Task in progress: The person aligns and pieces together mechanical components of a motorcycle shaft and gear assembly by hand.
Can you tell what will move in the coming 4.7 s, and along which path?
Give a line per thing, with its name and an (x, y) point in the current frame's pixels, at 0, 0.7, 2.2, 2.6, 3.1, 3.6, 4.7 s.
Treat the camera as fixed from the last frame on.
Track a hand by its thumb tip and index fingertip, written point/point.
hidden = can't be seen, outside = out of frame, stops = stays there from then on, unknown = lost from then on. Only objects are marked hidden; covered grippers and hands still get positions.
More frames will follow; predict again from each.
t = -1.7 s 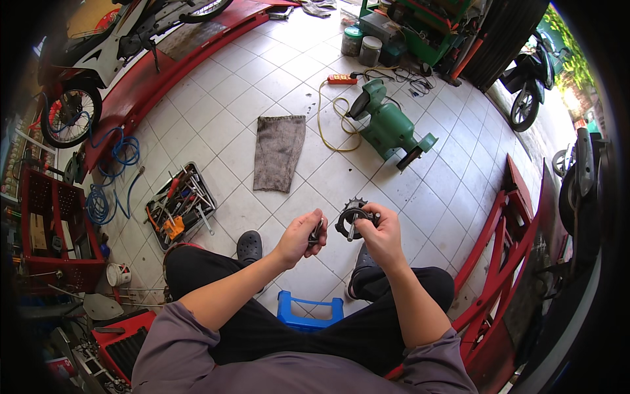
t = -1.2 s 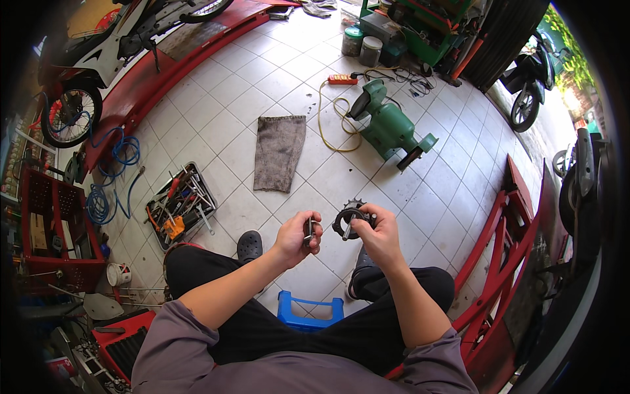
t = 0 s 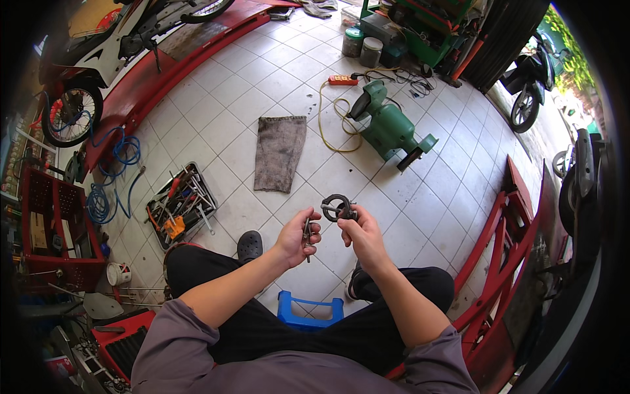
metal shaft and gear assembly: (339, 209) (339, 211) hidden (322, 268) (312, 250) stops
bunch of steel bolts: (307, 235) (307, 227) (298, 179) (300, 176) (295, 187) (304, 185) hidden
steel bolt with nut: hidden hidden hidden hidden (304, 170) (321, 186) (317, 203)
left hand: (310, 207)/(316, 218) (304, 207)/(312, 206) (292, 166)/(297, 155) (297, 155)/(302, 156) (291, 159)/(298, 167) (313, 181)/(319, 188) (321, 208)/(318, 200)
right hand: (339, 219)/(338, 214) (358, 206)/(342, 213) (314, 256)/(320, 253) (318, 263)/(323, 262) (319, 173)/(316, 175) (325, 186)/(325, 194) (326, 197)/(324, 205)

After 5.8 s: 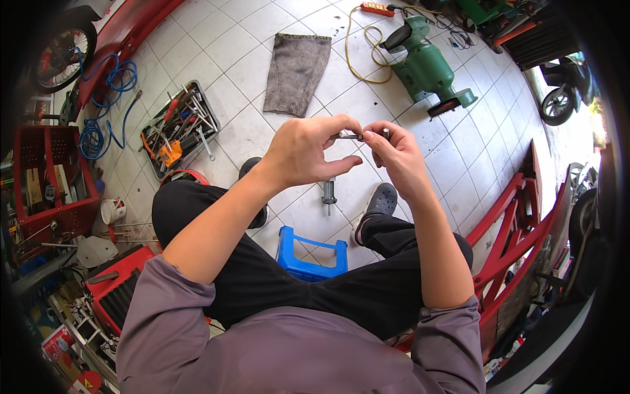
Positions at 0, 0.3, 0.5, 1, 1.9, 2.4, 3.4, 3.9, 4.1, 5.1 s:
steel bolt with nut: (354, 137) (358, 135) (364, 134) (369, 130) (373, 128) (374, 126) (374, 127) (371, 129) (371, 135) (375, 131)
left hand: (358, 160)/(355, 134) (354, 160)/(353, 132) (351, 155)/(349, 128) (348, 157)/(347, 130) (353, 162)/(349, 139) (359, 152)/(350, 141) (358, 151)/(359, 133) (353, 129)/(347, 137) (350, 122)/(347, 148) (337, 115)/(333, 139)
right hand: (366, 132)/(361, 137) (368, 129)/(361, 135) (371, 129)/(364, 133) (374, 127)/(365, 130) (378, 121)/(369, 126) (381, 120)/(372, 125) (381, 121)/(373, 127) (373, 129)/(369, 130) (371, 139)/(372, 133) (380, 135)/(381, 127)

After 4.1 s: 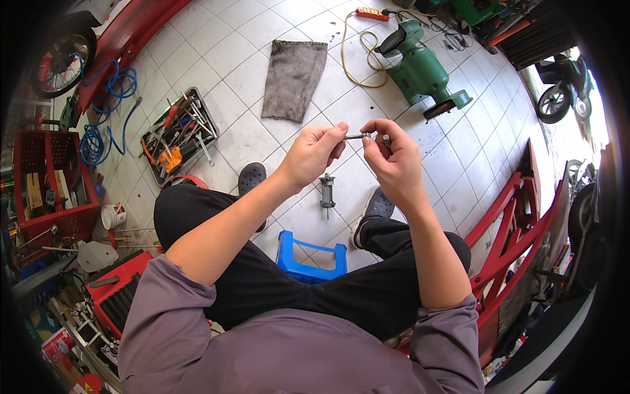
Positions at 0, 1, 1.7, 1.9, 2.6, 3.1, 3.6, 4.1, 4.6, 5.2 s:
bunch of steel bolts: (326, 136) (326, 135) (308, 135) (306, 134) (303, 134) (308, 135) (314, 136) (313, 135) (317, 134) (320, 135)
steel bolt with nut: (364, 137) (368, 133) (336, 166) (334, 160) (340, 161) (359, 155) (363, 153) (366, 151) (362, 153) (367, 152)
steel bolt with nut: hidden hidden hidden hidden (318, 155) (348, 137) (353, 133) (358, 128) (354, 131) (360, 131)
left hand: (344, 125)/(341, 151) (331, 118)/(328, 142) (304, 105)/(311, 116) (301, 104)/(309, 115) (300, 113)/(310, 115) (330, 121)/(335, 128) (346, 130)/(346, 127) (343, 126)/(343, 126) (348, 127)/(344, 125) (351, 130)/(353, 130)
right hand: (365, 141)/(366, 135) (373, 137)/(374, 129) (336, 158)/(329, 163) (325, 165)/(318, 171) (328, 165)/(323, 173) (356, 145)/(350, 150) (361, 141)/(354, 145) (366, 138)/(357, 143) (361, 141)/(354, 145) (366, 141)/(359, 142)

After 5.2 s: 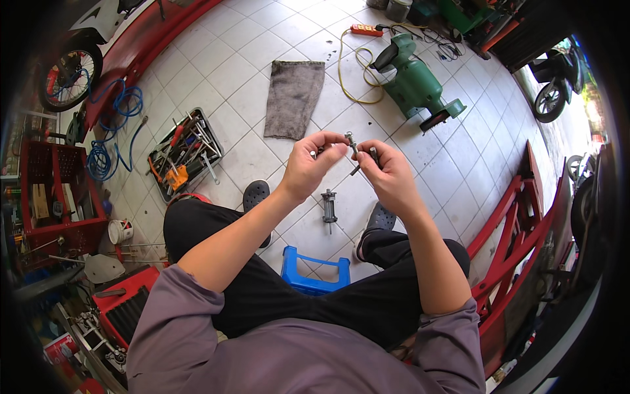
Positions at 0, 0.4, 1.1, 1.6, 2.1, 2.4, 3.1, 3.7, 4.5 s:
steel bolt with nut: (361, 165) (368, 170) (362, 191) (370, 179) (377, 175) (378, 176) (382, 174) (379, 176) (374, 181)
steel bolt with nut: (353, 146) (346, 148) (346, 166) (353, 152) (362, 146) (362, 147) (367, 143) (362, 149) (355, 154)
left hand: (345, 146)/(347, 146) (343, 159)/(341, 155) (340, 177)/(341, 168) (351, 178)/(351, 154) (349, 179)/(351, 157) (351, 181)/(349, 166) (353, 188)/(356, 167) (352, 178)/(355, 153) (335, 153)/(352, 143)
right hand: (359, 155)/(354, 157) (370, 154)/(365, 163) (349, 166)/(354, 185) (363, 150)/(362, 169) (369, 145)/(367, 163) (368, 146)/(369, 165) (375, 142)/(375, 162) (371, 146)/(371, 165) (365, 151)/(367, 169)

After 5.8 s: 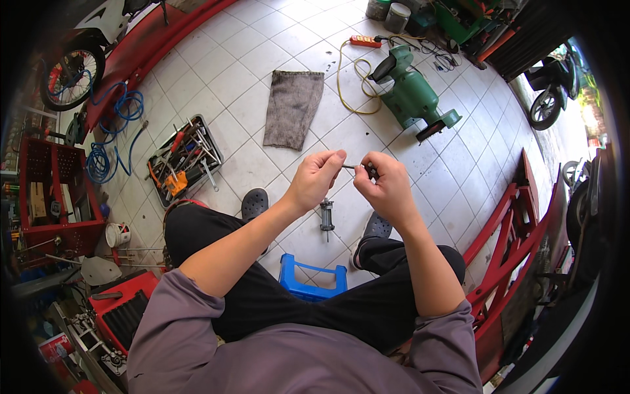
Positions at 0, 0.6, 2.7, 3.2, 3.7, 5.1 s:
bunch of steel bolts: hidden hidden (319, 169) (322, 171) (325, 172) (330, 176)
steel bolt with nut: hidden hidden (344, 162) (342, 163) (347, 161) (360, 157)
left hand: (341, 152)/(337, 172) (343, 158)/(345, 175) (347, 164)/(350, 158) (350, 169)/(350, 162) (350, 172)/(351, 161) (360, 192)/(360, 170)
right hand: (357, 170)/(365, 173) (363, 169)/(372, 170) (359, 156)/(356, 160) (360, 156)/(355, 162) (363, 156)/(357, 171) (375, 151)/(370, 165)

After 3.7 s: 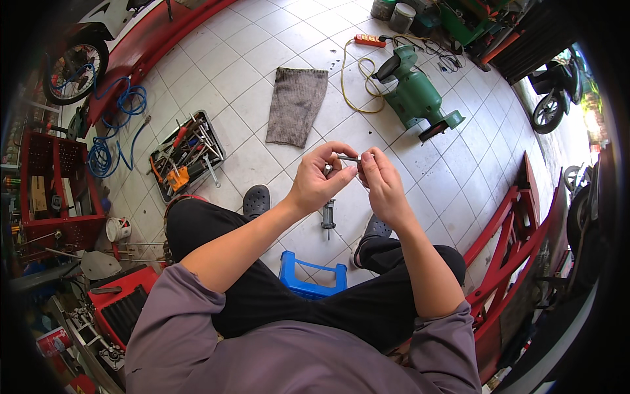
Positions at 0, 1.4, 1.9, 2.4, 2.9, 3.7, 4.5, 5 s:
steel bolt with nut: (349, 159) (363, 155) (365, 153) (365, 157) (370, 159) (358, 161) (368, 159) (367, 159)
left hand: (353, 170)/(354, 158) (363, 190)/(363, 168) (360, 195)/(356, 177) (364, 191)/(352, 181) (362, 198)/(364, 175) (355, 173)/(357, 158) (359, 194)/(356, 174) (362, 190)/(357, 180)
right hand: (366, 154)/(360, 169) (378, 149)/(373, 163) (381, 146)/(376, 163) (379, 149)/(374, 161) (383, 146)/(378, 159) (368, 155)/(366, 172) (381, 148)/(377, 168) (381, 149)/(376, 166)

